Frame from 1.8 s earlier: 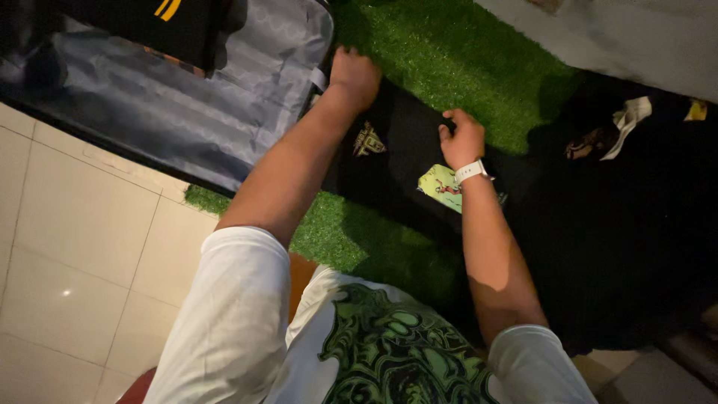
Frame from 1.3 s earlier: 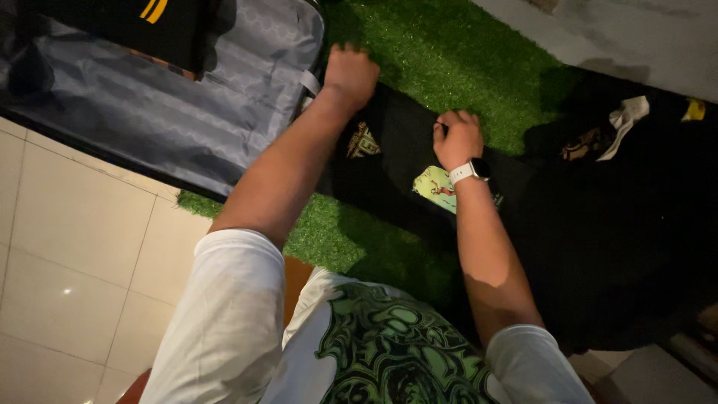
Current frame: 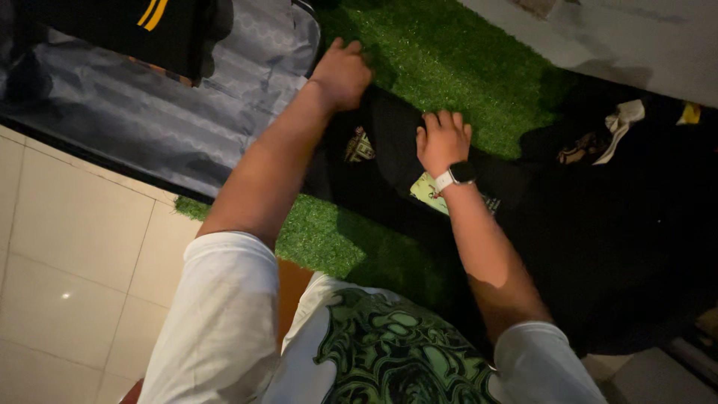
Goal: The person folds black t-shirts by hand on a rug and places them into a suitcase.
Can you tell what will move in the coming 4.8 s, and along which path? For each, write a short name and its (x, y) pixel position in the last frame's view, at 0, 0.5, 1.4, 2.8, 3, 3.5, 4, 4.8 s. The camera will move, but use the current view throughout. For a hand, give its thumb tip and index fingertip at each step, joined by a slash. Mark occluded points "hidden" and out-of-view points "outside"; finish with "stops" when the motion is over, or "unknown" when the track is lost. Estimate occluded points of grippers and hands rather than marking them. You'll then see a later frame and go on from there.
black t-shirt with green print: (449, 187) (445, 193) (441, 199) (472, 218) (479, 214) (507, 227) (498, 228) (424, 171)
left hand: (357, 91)/(363, 80) (357, 86)/(355, 85) (328, 210)/(324, 189) (566, 328)/(581, 308) (575, 321)/(580, 308) (622, 343)/(629, 332) (520, 267)/(521, 260) (375, 195)/(370, 192)
right hand: (422, 129)/(425, 120) (423, 122)/(424, 120) (353, 118)/(342, 93) (611, 206)/(625, 197) (612, 208)/(629, 202) (662, 196)/(675, 183) (600, 177)/(595, 163) (414, 101)/(409, 90)

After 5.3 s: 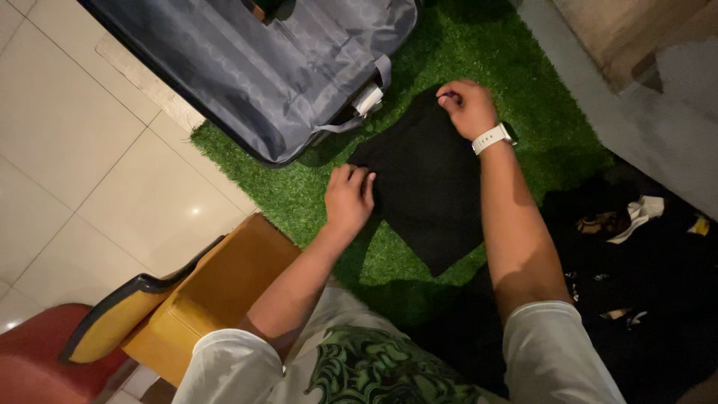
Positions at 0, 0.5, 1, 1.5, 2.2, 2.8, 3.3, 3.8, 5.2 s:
black t-shirt with green print: (426, 182) (430, 181) (428, 184) (427, 179) (424, 185) (427, 183) (428, 184) (426, 184) (412, 180)
left hand: (372, 176)/(366, 171) (371, 179)/(366, 171) (373, 172)/(369, 168) (359, 172)/(359, 165) (356, 170)/(356, 167) (356, 170)/(355, 165) (359, 171)/(357, 167) (354, 170)/(353, 166) (399, 273)/(389, 271)
right hand: (441, 101)/(441, 93) (439, 113)/(436, 97) (439, 107)/(432, 102) (443, 100)/(437, 94) (439, 98)/(435, 91) (448, 89)/(443, 85) (449, 92)/(447, 85) (449, 89)/(449, 81) (506, 200)/(508, 194)

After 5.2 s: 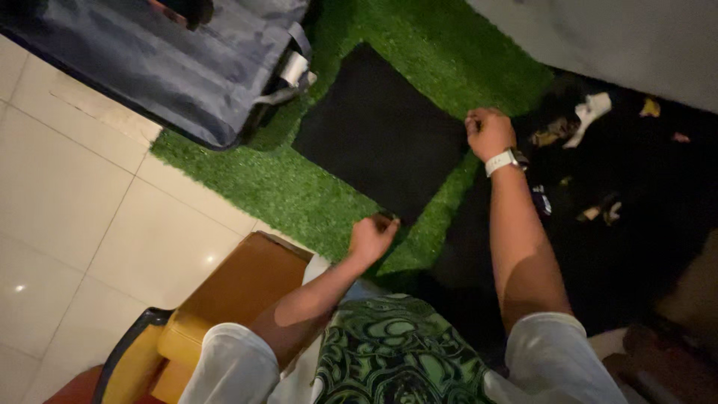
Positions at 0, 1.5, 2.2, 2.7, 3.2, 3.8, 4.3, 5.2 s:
black t-shirt with green print: (380, 132) (385, 123) (386, 122) (384, 120) (388, 118) (387, 116) (382, 126) (401, 113)
left hand: (398, 221)/(388, 225) (422, 211)/(409, 206) (418, 213)/(399, 206) (403, 203)/(398, 203) (401, 193)/(398, 204) (408, 186)/(397, 168) (328, 121)/(318, 117) (371, 131)/(370, 113)
right hand: (469, 120)/(471, 116) (466, 115)/(465, 116) (471, 116)/(475, 116) (469, 122)/(472, 119) (466, 118)/(479, 116) (419, 139)/(424, 105) (386, 73)/(372, 60) (421, 131)/(429, 109)

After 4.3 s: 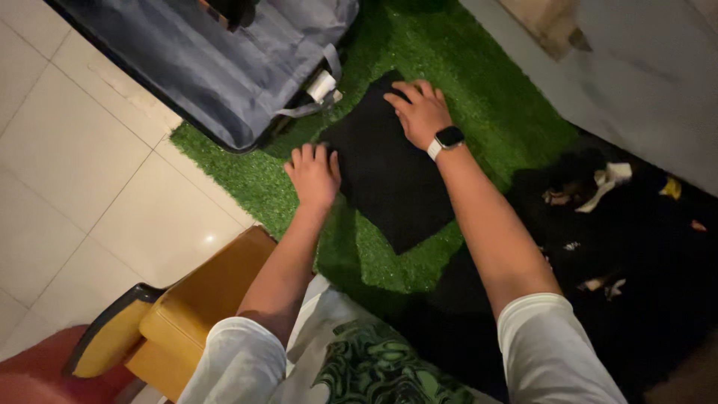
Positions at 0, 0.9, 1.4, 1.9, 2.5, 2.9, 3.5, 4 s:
black t-shirt with green print: (387, 166) (407, 161) (417, 159) (419, 166) (406, 173) (409, 188) (420, 193) (407, 184)
left hand: (334, 154)/(325, 147) (374, 175)/(375, 157) (458, 131)/(458, 125) (467, 129)/(454, 122) (426, 97)/(416, 91) (419, 131)/(426, 118) (407, 154)/(418, 113) (359, 194)/(369, 161)
right hand: (401, 115)/(388, 99) (425, 181)/(436, 162) (404, 215)/(431, 192) (478, 184)/(491, 176) (481, 178)/(484, 178) (457, 190)/(473, 176) (431, 218)/(474, 200) (363, 237)/(386, 202)

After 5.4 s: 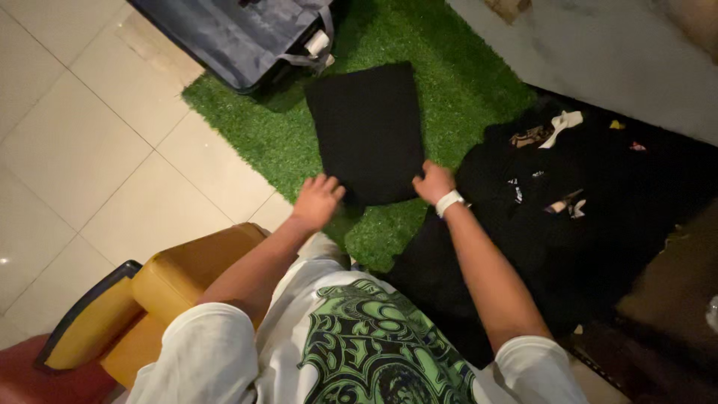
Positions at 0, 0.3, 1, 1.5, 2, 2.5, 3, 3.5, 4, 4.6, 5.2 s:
black t-shirt with green print: (367, 135) (365, 148) (336, 156) (330, 158) (322, 157) (318, 155) (320, 157) (318, 156) (317, 158) (329, 161) (338, 159)
left hand: (333, 202)/(339, 192) (301, 191)/(306, 180) (265, 168)/(262, 162) (268, 147)/(262, 143) (314, 87)/(307, 67) (308, 81)/(310, 77) (311, 78)/(313, 74) (307, 81)/(301, 82) (275, 124)/(264, 127) (268, 163)/(257, 163) (262, 176)/(258, 172)
right hand: (416, 179)/(425, 171) (384, 209)/(395, 215) (337, 227)/(344, 239) (356, 213)/(366, 215) (387, 138)/(402, 140) (386, 145)/(393, 142) (390, 140)/(396, 138) (375, 159)/(393, 151) (353, 196)/(367, 190) (350, 220)/(362, 217) (349, 231)/(360, 226)

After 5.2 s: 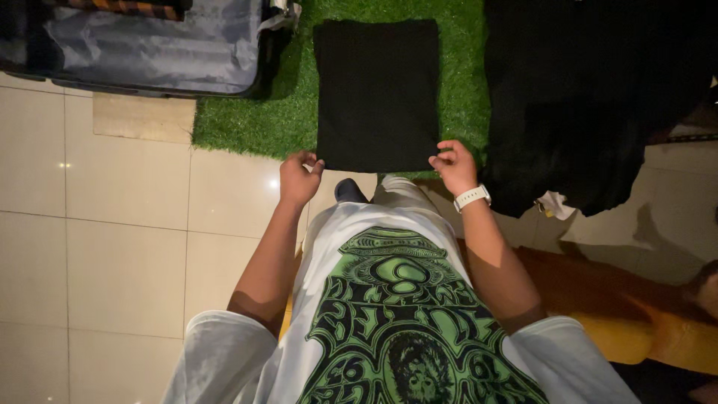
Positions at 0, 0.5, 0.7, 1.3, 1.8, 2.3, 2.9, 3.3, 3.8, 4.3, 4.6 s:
black t-shirt with green print: (377, 97) (378, 96) (382, 96) (377, 93) (362, 102) (359, 106) (361, 104) (363, 102) (363, 100) (362, 95) (364, 91)
left hand: (321, 162)/(315, 160) (321, 162)/(316, 160) (326, 157)/(318, 154) (322, 121)/(313, 126) (310, 99)/(301, 105) (296, 71)/(294, 78) (300, 29)/(296, 40) (301, 20)/(297, 35) (306, 55)/(297, 71) (307, 63)/(299, 74) (315, 28)/(302, 36)
right hand: (432, 161)/(439, 149) (433, 164)/(441, 149) (439, 158)/(445, 149) (431, 120)/(439, 117) (418, 101)/(426, 98) (416, 76)/(421, 77) (421, 55)/(427, 52) (423, 42)/(426, 45) (424, 75)/(436, 75) (418, 72)/(428, 68) (412, 39)/(423, 28)

